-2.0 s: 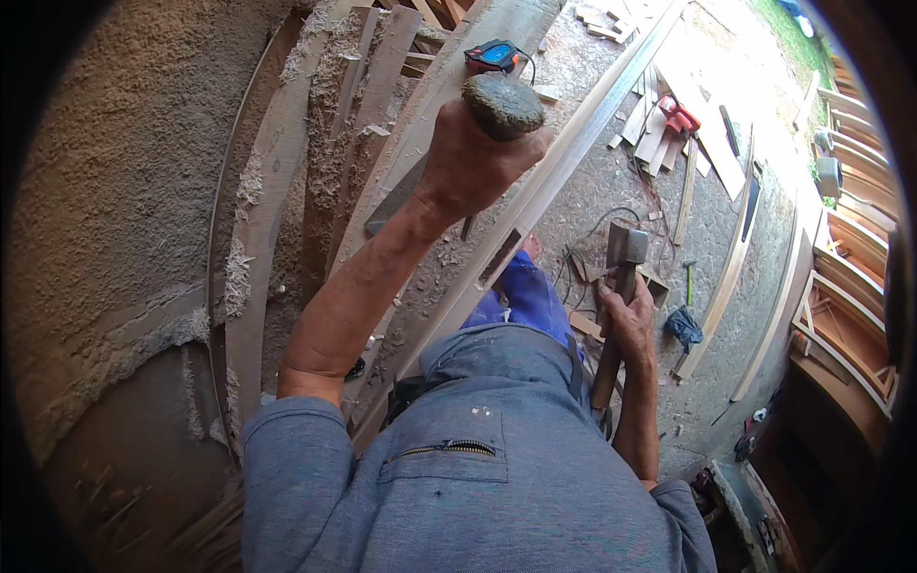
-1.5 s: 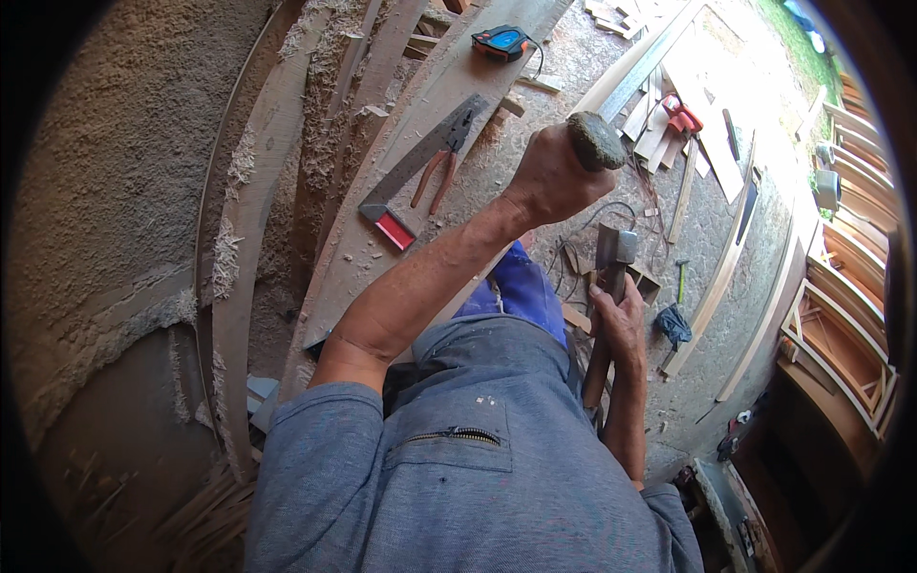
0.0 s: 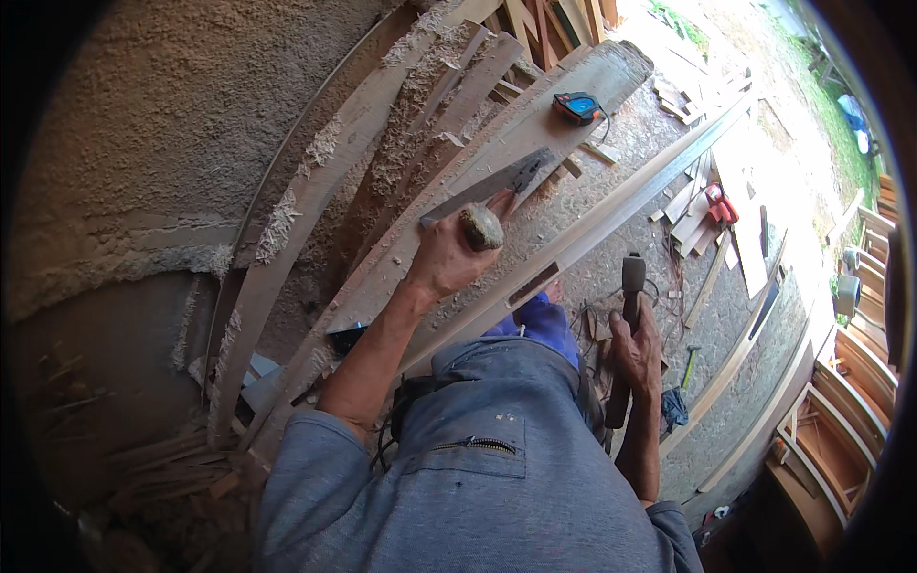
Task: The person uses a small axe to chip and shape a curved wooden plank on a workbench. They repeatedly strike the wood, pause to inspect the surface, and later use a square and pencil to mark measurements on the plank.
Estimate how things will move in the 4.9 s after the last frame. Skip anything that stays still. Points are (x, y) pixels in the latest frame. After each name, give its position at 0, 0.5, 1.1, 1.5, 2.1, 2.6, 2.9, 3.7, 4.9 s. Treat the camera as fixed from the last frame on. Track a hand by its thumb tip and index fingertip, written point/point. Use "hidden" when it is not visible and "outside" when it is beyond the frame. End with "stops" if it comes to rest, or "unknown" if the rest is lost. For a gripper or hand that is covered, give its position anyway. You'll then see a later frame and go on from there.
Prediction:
wooden-handled chisel with mushroomed end: (479, 231) (381, 386) (396, 280) (506, 168) (511, 163) (521, 158) stops
small axe with wooden handle: (629, 322) (417, 280) (397, 271) stops
black mortise lock with metal faceplate: (348, 340) (348, 340) (348, 340) (348, 340) (348, 340) (348, 340) (361, 341) (439, 306) (544, 278)
left hand: (498, 251)/(486, 237) (382, 397)/(368, 373) (438, 334)/(429, 320) (364, 358)/(357, 355) (369, 354)/(364, 362) (366, 347)/(344, 350) (379, 353)/(356, 322) (424, 274)/(433, 252) (527, 272)/(518, 253)
right hand: (611, 314)/(625, 293) (427, 290)/(406, 285) (417, 309)/(394, 277) (515, 175)/(506, 167) (517, 173)/(505, 154) (547, 191)/(535, 161) (541, 224)/(533, 192) (568, 238)/(571, 211) (601, 307)/(605, 289)

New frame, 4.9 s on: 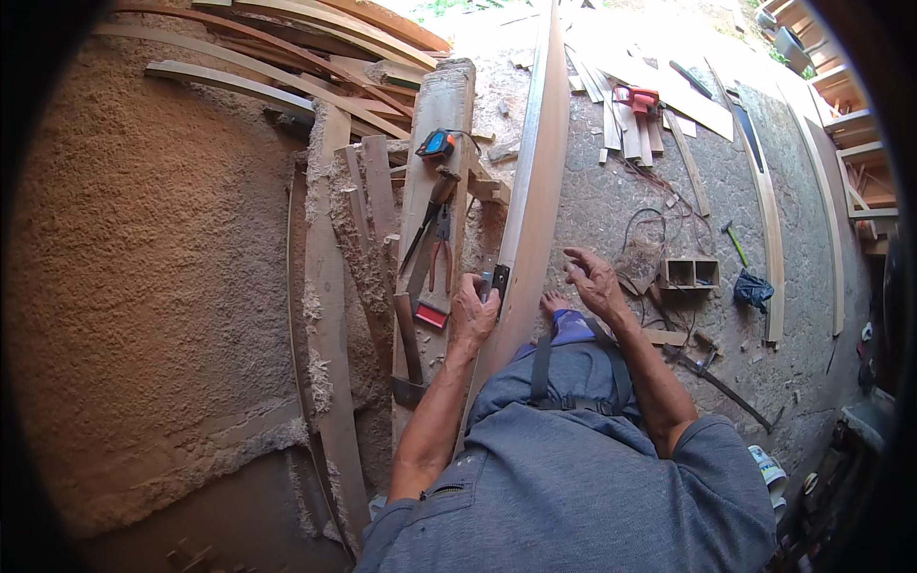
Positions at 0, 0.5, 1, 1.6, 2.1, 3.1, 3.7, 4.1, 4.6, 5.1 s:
black mortise lock with metal faceplate: (496, 284) (497, 284) (502, 286) (506, 299) (512, 288) (510, 295) (506, 315) (493, 293) (398, 417) (416, 430)
left hand: (495, 289)/(480, 281) (497, 294)/(486, 284) (498, 310)/(490, 302) (511, 323)/(489, 305) (512, 322)/(496, 308) (512, 327)/(498, 320) (517, 330)/(498, 323) (509, 297)/(493, 287) (398, 426)/(405, 421) (417, 438)/(414, 442)
right hand: (569, 267)/(566, 251) (571, 272)/(567, 256) (554, 272)/(550, 257) (488, 266)/(479, 260) (524, 248)/(529, 240) (520, 259)/(525, 253) (514, 287)/(515, 279) (492, 279)/(493, 269) (538, 234)/(537, 230) (569, 247)/(569, 245)

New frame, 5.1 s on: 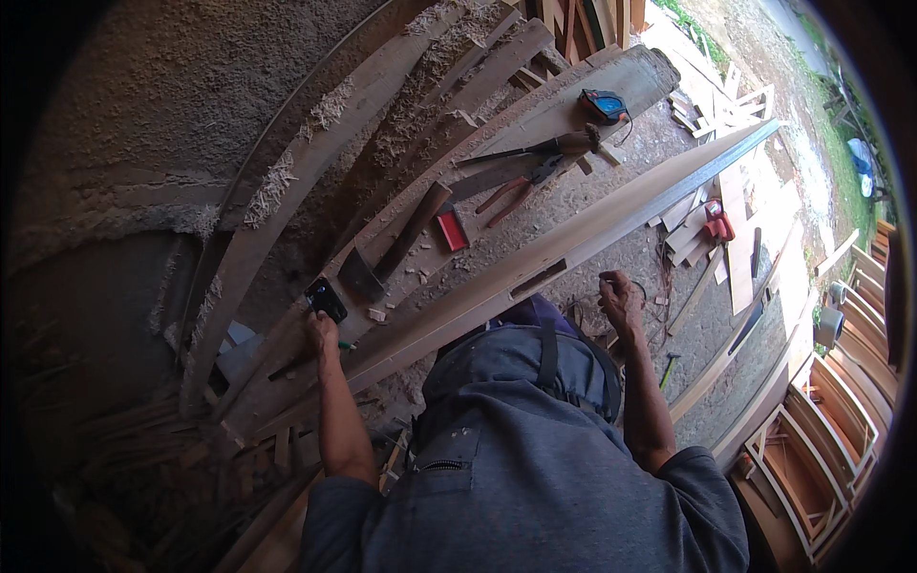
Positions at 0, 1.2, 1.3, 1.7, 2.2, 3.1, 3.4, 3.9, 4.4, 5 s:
wooden door with mortise slot: (540, 268) (541, 273) (531, 274) (521, 274) (514, 279) (491, 275) stops
left hand: (321, 309)/(313, 308) (425, 348)/(428, 323) (413, 351)/(417, 325) (419, 349)/(416, 323) (433, 347)/(421, 285) (443, 325)/(445, 285) (388, 331)/(380, 309) (309, 342)/(301, 337) (329, 315)/(319, 305) (370, 285)/(332, 272)
right hand: (601, 282)/(601, 278) (588, 215)/(629, 220) (575, 215)/(617, 218) (574, 208)/(616, 206) (563, 324)/(583, 323) (530, 408)/(535, 403) (576, 319)/(581, 309) (358, 351)/(354, 345) (371, 350)/(362, 341) (527, 269)/(541, 266)

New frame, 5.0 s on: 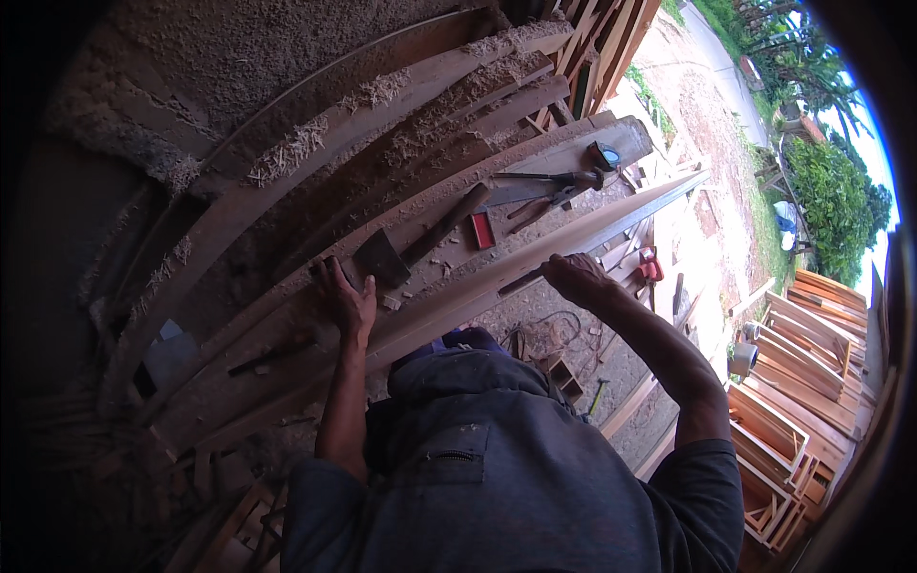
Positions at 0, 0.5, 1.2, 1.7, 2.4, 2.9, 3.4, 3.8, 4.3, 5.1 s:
black mortise lock with metal faceplate: (341, 276) (337, 275) (337, 277) (331, 276) (415, 300) (420, 304) (428, 310) (421, 287) (432, 284) (394, 302)
green pencil: hidden hidden hidden (486, 253) (426, 282) (439, 283) (452, 288) (439, 305) (426, 314) hidden
left hand: (370, 278)/(332, 257) (375, 281)/(340, 257) (370, 285)/(323, 260) (352, 288)/(317, 259) (389, 287)/(405, 255) (384, 282)/(411, 263) (388, 285)/(424, 261) (363, 270)/(417, 246) (362, 268)/(424, 245) (339, 290)/(387, 276)
right hand: (543, 272)/(550, 272) (537, 274)/(547, 277) (535, 278)/(537, 278) (512, 252)/(516, 257) (454, 287)/(455, 291) (468, 289)/(467, 293) (474, 292)/(474, 297) (468, 308)/(467, 312) (452, 319)/(452, 321) (526, 284)/(527, 286)

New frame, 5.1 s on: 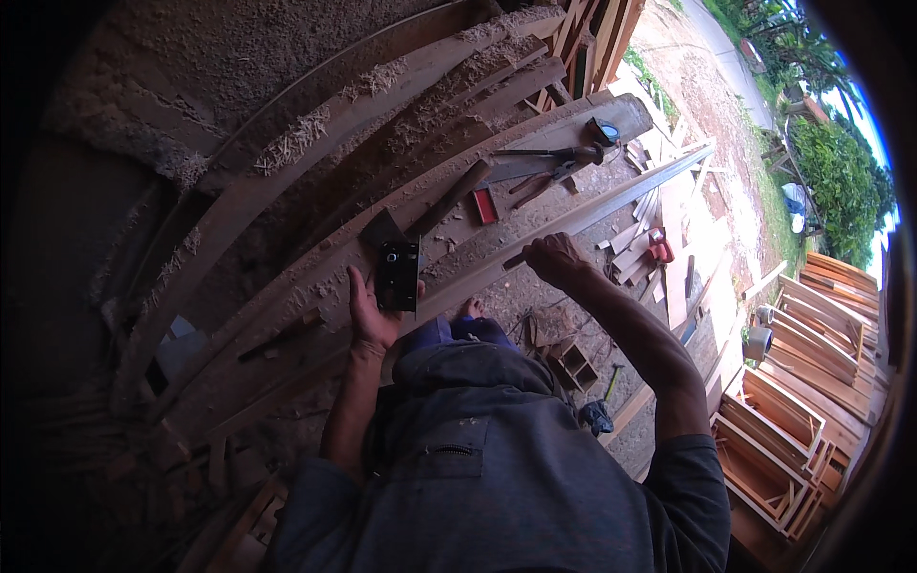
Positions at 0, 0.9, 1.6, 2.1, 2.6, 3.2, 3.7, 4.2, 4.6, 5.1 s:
black mortise lock with metal faceplate: (398, 275) (414, 278) (439, 252) (434, 254) (422, 261) (515, 279) (505, 255) (523, 258) (501, 234) (516, 243)
green pencil: hidden hidden (444, 273) (438, 281) (432, 303) (567, 256) (532, 217) (540, 217) (591, 230) (562, 276)
left hand: (345, 266)/(392, 253) (362, 267)/(410, 255) (373, 245)/(434, 225) (372, 246)/(430, 225) (395, 249)/(422, 240) (512, 256)/(522, 267) (500, 229)/(531, 252) (532, 235)/(550, 252) (504, 244)/(502, 233) (513, 249)/(509, 237)
right hand: (532, 258)/(533, 261) (519, 262)/(519, 264) (469, 277)/(469, 283) (462, 283)/(463, 288) (456, 308)/(457, 313) (554, 270)/(544, 259) (523, 228)/(512, 226) (533, 229)/(523, 226) (582, 238)/(571, 235) (554, 279)/(545, 278)

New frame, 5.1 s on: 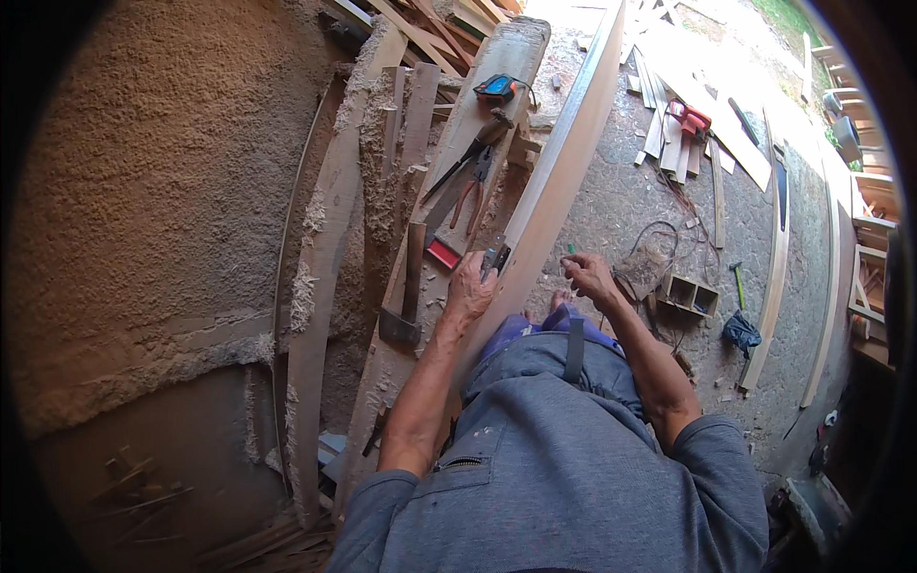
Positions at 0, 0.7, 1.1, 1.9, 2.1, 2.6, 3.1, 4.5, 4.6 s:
black mortise lock with metal faceplate: (494, 262) (495, 258) (496, 258) (500, 258) (501, 257) (505, 256) (511, 256) (512, 272) (512, 273)
green pencil: (572, 251) (578, 233) (578, 245) (590, 251) (574, 252) (539, 247) (557, 272) (537, 237) (537, 238)
left hand: (493, 270)/(485, 260) (496, 271)/(484, 255) (493, 270)/(485, 257) (496, 270)/(497, 258) (495, 269)/(499, 257) (503, 265)/(504, 252) (503, 270)/(501, 252) (502, 303)/(494, 293) (502, 304)/(494, 294)
right hand: (563, 262)/(561, 262) (572, 240)/(565, 243) (572, 253)/(565, 258) (577, 261)/(574, 259) (564, 254)/(562, 245) (537, 250)/(539, 246) (545, 280)/(551, 263) (531, 250)/(531, 237) (531, 251)/(530, 239)

